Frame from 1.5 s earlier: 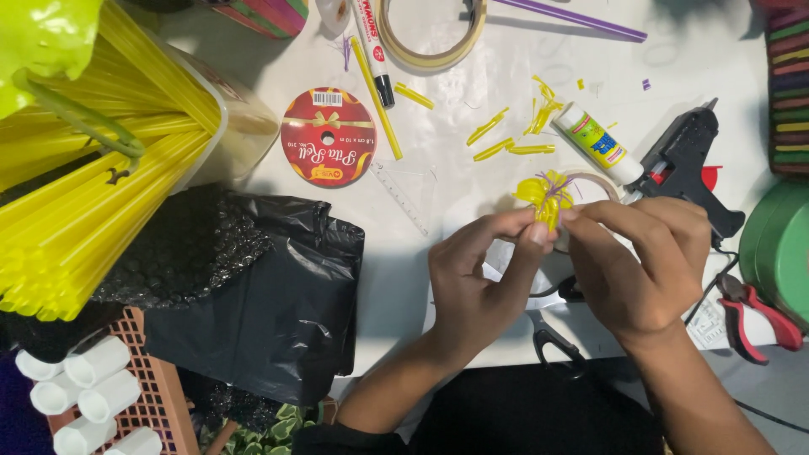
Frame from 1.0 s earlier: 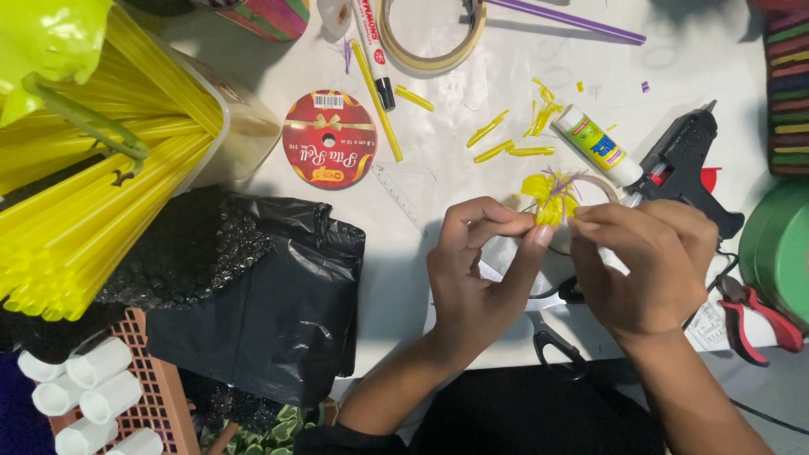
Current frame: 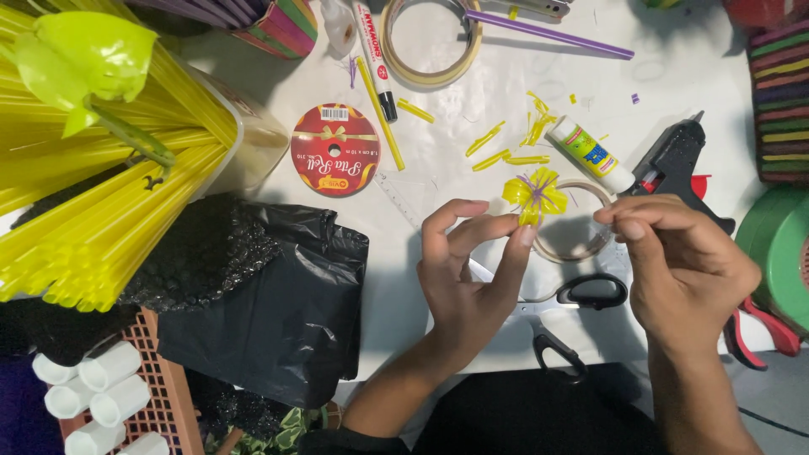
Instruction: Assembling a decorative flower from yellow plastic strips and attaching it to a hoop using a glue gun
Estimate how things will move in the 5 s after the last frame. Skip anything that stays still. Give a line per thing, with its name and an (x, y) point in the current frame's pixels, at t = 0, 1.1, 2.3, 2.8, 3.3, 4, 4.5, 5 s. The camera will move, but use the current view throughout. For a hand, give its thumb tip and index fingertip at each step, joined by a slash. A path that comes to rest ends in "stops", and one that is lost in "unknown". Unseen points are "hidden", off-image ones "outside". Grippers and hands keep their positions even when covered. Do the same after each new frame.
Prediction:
yellow plastic flower with purple center: (535, 196) (518, 191) (509, 203) stops
left hand: (526, 231)/(482, 210) (516, 223)/(474, 199) (552, 240)/(553, 241) (537, 233)/(531, 231) (479, 238)/(479, 232) (407, 268)/(405, 254) (554, 374)/(553, 365) (602, 337)/(596, 333)
right hand: (626, 211)/(624, 223) (619, 238)/(622, 235) (610, 260)/(565, 239) (594, 297)/(544, 228) (606, 286)/(564, 245) (764, 295)/(739, 303) (644, 357)/(629, 363) (630, 322)/(598, 318)

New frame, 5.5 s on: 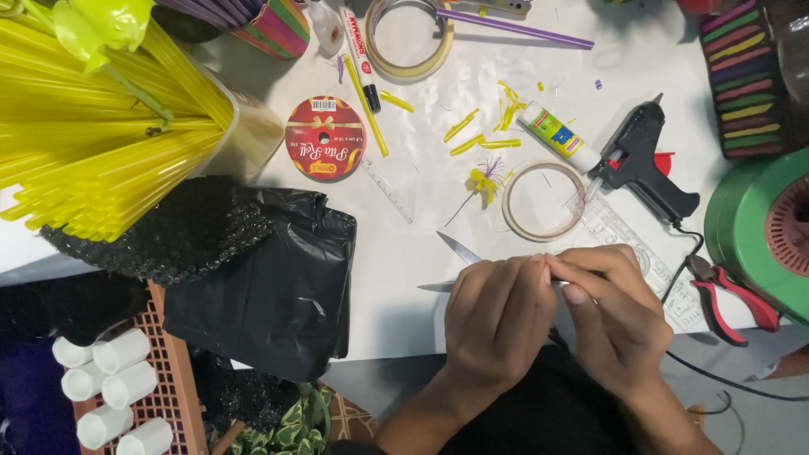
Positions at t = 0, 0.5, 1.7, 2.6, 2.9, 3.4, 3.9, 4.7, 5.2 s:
yellow plastic flower with purple center: (483, 183) (483, 183) (483, 183) (500, 211) (499, 212) (502, 212) (502, 212) (504, 212) (492, 205)
left hand: (541, 269)/(539, 262) (535, 268)/(536, 268) (468, 216)/(457, 194) (497, 223)/(493, 221) (500, 223)/(492, 221) (499, 223)/(494, 221) (500, 224)/(495, 224) (503, 225)/(497, 226) (490, 220)/(486, 216)
right hand: (573, 287)/(553, 261) (572, 283)/(548, 261) (558, 251)/(560, 251) (509, 221)/(528, 207) (524, 210)/(537, 203) (530, 215)/(529, 212) (554, 203)/(558, 208) (538, 209)/(539, 205) (606, 240)/(593, 257)

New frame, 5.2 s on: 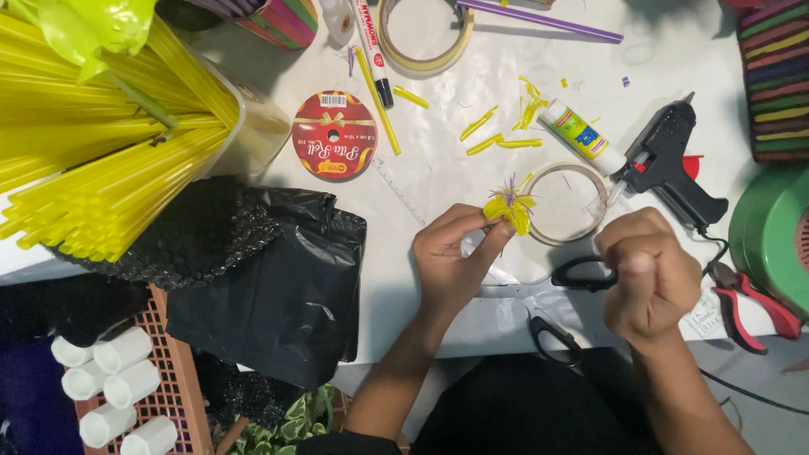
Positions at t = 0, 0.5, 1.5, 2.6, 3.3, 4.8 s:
yellow plastic flower with purple center: (509, 209) (476, 201) (455, 197) (511, 224) (518, 230) (520, 231)
left hand: (508, 225)/(504, 221) (478, 216)/(477, 207) (462, 217)/(458, 209) (503, 233)/(497, 230) (510, 234)/(503, 234) (510, 239)/(502, 237)
right hand: (637, 253)/(620, 268) (551, 281)/(560, 272) (527, 214)/(525, 209) (528, 227)/(535, 221) (532, 224)/(540, 216) (531, 237)/(540, 224)

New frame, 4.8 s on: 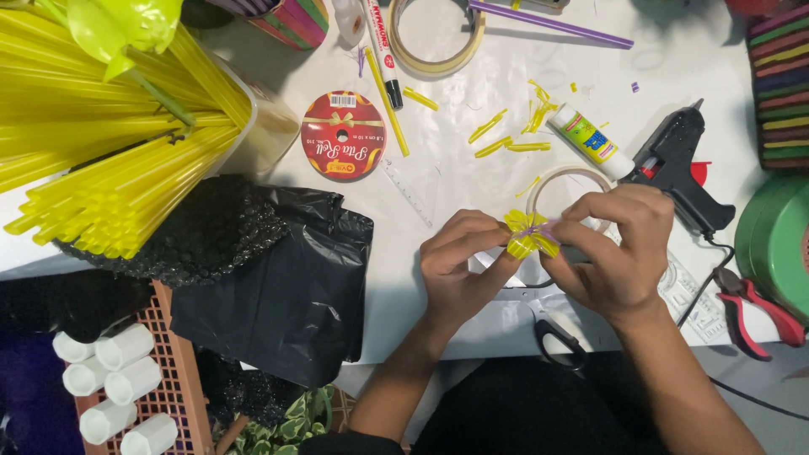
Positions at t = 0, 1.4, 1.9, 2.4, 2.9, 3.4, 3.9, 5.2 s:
yellow plastic flower with purple center: (531, 234) (509, 239) (472, 215) (463, 192) (463, 195) (446, 186) (487, 197) (494, 189)
left hand: (520, 242)/(512, 239) (490, 237)/(492, 244) (468, 224)/(467, 219) (461, 210)/(455, 200) (466, 211)/(460, 205) (449, 205)/(443, 197) (473, 207)/(474, 199) (527, 281)/(503, 254)
right hand: (542, 240)/(551, 227) (580, 237)/(589, 245) (663, 239)/(663, 245) (611, 229)/(627, 217) (512, 204)/(512, 202) (731, 250)/(717, 257) (729, 275)/(695, 269) (768, 343)/(619, 277)

